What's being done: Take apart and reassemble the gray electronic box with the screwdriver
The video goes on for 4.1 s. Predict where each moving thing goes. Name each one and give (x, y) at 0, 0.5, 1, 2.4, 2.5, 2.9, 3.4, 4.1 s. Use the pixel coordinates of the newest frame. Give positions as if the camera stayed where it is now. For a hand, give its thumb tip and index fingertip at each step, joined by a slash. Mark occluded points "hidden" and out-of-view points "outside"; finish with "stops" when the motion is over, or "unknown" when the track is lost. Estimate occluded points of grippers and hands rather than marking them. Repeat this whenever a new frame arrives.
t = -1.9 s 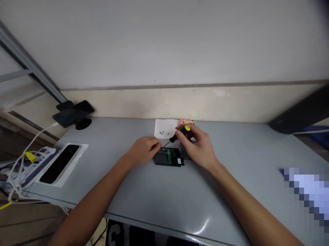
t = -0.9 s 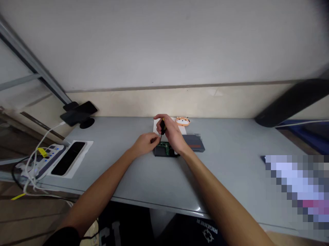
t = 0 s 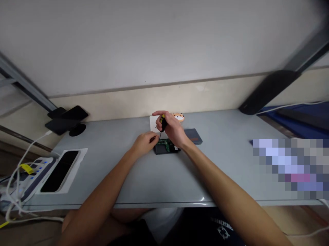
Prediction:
black and yellow screwdriver: (163, 126) (163, 128) (163, 125) (165, 126) (167, 126) (168, 124) (168, 125) (171, 123)
right hand: (166, 112)/(154, 116) (163, 117)/(165, 123) (168, 112)/(159, 120) (168, 113)/(166, 124) (171, 112)/(167, 122) (173, 111)/(166, 121) (169, 113)/(165, 123) (179, 108)/(169, 120)

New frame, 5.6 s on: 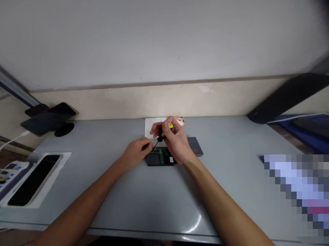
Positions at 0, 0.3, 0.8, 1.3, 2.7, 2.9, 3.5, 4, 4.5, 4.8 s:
black and yellow screwdriver: (162, 136) (163, 136) (163, 134) (164, 136) (164, 133) (161, 136) (198, 124) (197, 139) (178, 148) (170, 148)
box base with green circuit board: (161, 156) (160, 156) (160, 157) (161, 157) (161, 156) (160, 157) (161, 157) (162, 155) (159, 154) (153, 153)
gray vented box cover: (194, 146) (194, 146) (194, 146) (194, 146) (194, 146) (194, 146) (194, 146) (190, 145) (174, 153) (166, 153)
left hand: (153, 144)/(151, 152) (153, 144)/(151, 152) (152, 146)/(153, 152) (152, 146)/(153, 151) (153, 148)/(153, 153) (153, 150)/(154, 152) (157, 169)/(155, 152) (154, 166)/(157, 144) (158, 167)/(157, 142) (158, 167)/(157, 140)
right hand: (164, 122)/(165, 129) (166, 122)/(161, 134) (171, 120)/(160, 133) (167, 120)/(168, 130) (172, 117)/(162, 123) (161, 125)/(161, 133) (182, 129)/(179, 121) (196, 154)/(184, 133) (184, 162)/(167, 145) (174, 165)/(159, 146)

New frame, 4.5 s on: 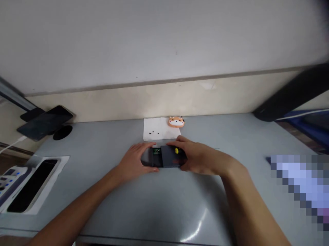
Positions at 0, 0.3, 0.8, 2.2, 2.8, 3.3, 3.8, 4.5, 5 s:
black and yellow screwdriver: (177, 150) (168, 151) (198, 127) (178, 131) (176, 133) (182, 130) (181, 132) (178, 133) (183, 126)
box base with green circuit board: (158, 156) (151, 156) hidden (162, 150) stops
gray vented box cover: (173, 156) (164, 157) (165, 156) (161, 145) stops
left hand: (156, 170)/(155, 144) (157, 171)/(155, 142) (157, 170)/(155, 150) (154, 154)/(154, 145) (148, 153)/(152, 150) (148, 152)/(153, 150) (148, 151)/(150, 147) (148, 153)/(152, 150) (147, 154)/(151, 153)
right hand: (184, 166)/(166, 147) (172, 169)/(157, 149) (209, 107)/(192, 112) (183, 115)/(177, 127) (182, 115)/(176, 129) (190, 112)/(182, 126) (187, 113)/(181, 128) (182, 115)/(177, 129) (192, 112)/(183, 124)

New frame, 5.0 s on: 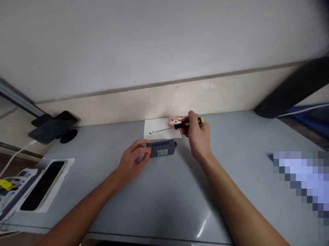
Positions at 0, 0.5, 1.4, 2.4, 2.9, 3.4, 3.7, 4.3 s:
black and yellow screwdriver: (181, 126) (172, 128) (187, 128) (190, 128) (189, 129) (187, 130) (187, 130) (189, 126)
left hand: (148, 153)/(151, 153) (145, 151)/(147, 150) (161, 153)/(168, 141) (162, 151)/(168, 147) (165, 151)/(169, 147) (166, 150)/(168, 146) (166, 149)/(168, 148) (162, 154)/(170, 148)
right hand: (189, 111)/(181, 123) (177, 118)/(171, 126) (195, 111)/(188, 124) (197, 110)/(192, 124) (195, 111)/(189, 124) (192, 112)/(187, 125) (192, 112)/(187, 126) (196, 112)/(190, 122)

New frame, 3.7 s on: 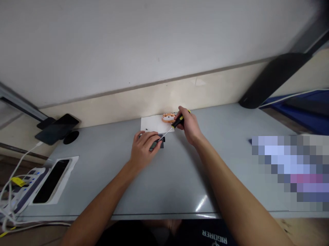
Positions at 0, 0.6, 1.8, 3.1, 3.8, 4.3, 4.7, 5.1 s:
black and yellow screwdriver: (177, 122) (179, 119) (166, 122) (179, 120) (170, 124) stops
box base with green circuit board: (156, 145) (158, 144) (155, 142) (161, 139) hidden hidden hidden hidden
gray vented box cover: (159, 139) (159, 138) (155, 135) (162, 145) (159, 141) stops
left hand: (159, 141)/(160, 139) (156, 145)/(163, 139) (145, 141)/(145, 137) (154, 149)/(155, 140) (144, 136)/(149, 134) (149, 144)/(150, 136) (150, 144)/(150, 137) (150, 145)/(150, 139)
right hand: (179, 106)/(177, 119) (184, 106)/(180, 116) (172, 111)/(168, 120) (186, 107)/(183, 115) (175, 111)/(172, 120) (176, 111)/(173, 119) (173, 113)/(172, 120) (176, 112)/(173, 119)

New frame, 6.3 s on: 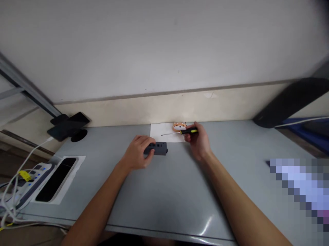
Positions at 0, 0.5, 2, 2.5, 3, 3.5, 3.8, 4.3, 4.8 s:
black and yellow screwdriver: (184, 132) (185, 134) (189, 133) (189, 131) (192, 130) (192, 129) (192, 129) (201, 124) (196, 135)
gray vented box cover: (156, 148) (158, 149) (165, 152) (169, 155) (168, 156) (168, 155) (166, 156) (170, 154) (168, 150)
left hand: (152, 150)/(157, 145) (160, 149)/(164, 141) (165, 152)/(169, 147) (169, 156)/(173, 152) (169, 156)/(174, 151) (169, 156)/(174, 151) (166, 157)/(174, 148) (164, 158)/(167, 147) (162, 149)/(163, 142)
right hand: (194, 122)/(188, 129) (192, 123)/(188, 131) (198, 123)/(194, 129) (197, 121)/(194, 128) (201, 119)/(197, 126) (202, 118)/(198, 125) (204, 116)/(199, 125) (216, 105)/(207, 119) (204, 123)/(200, 131)

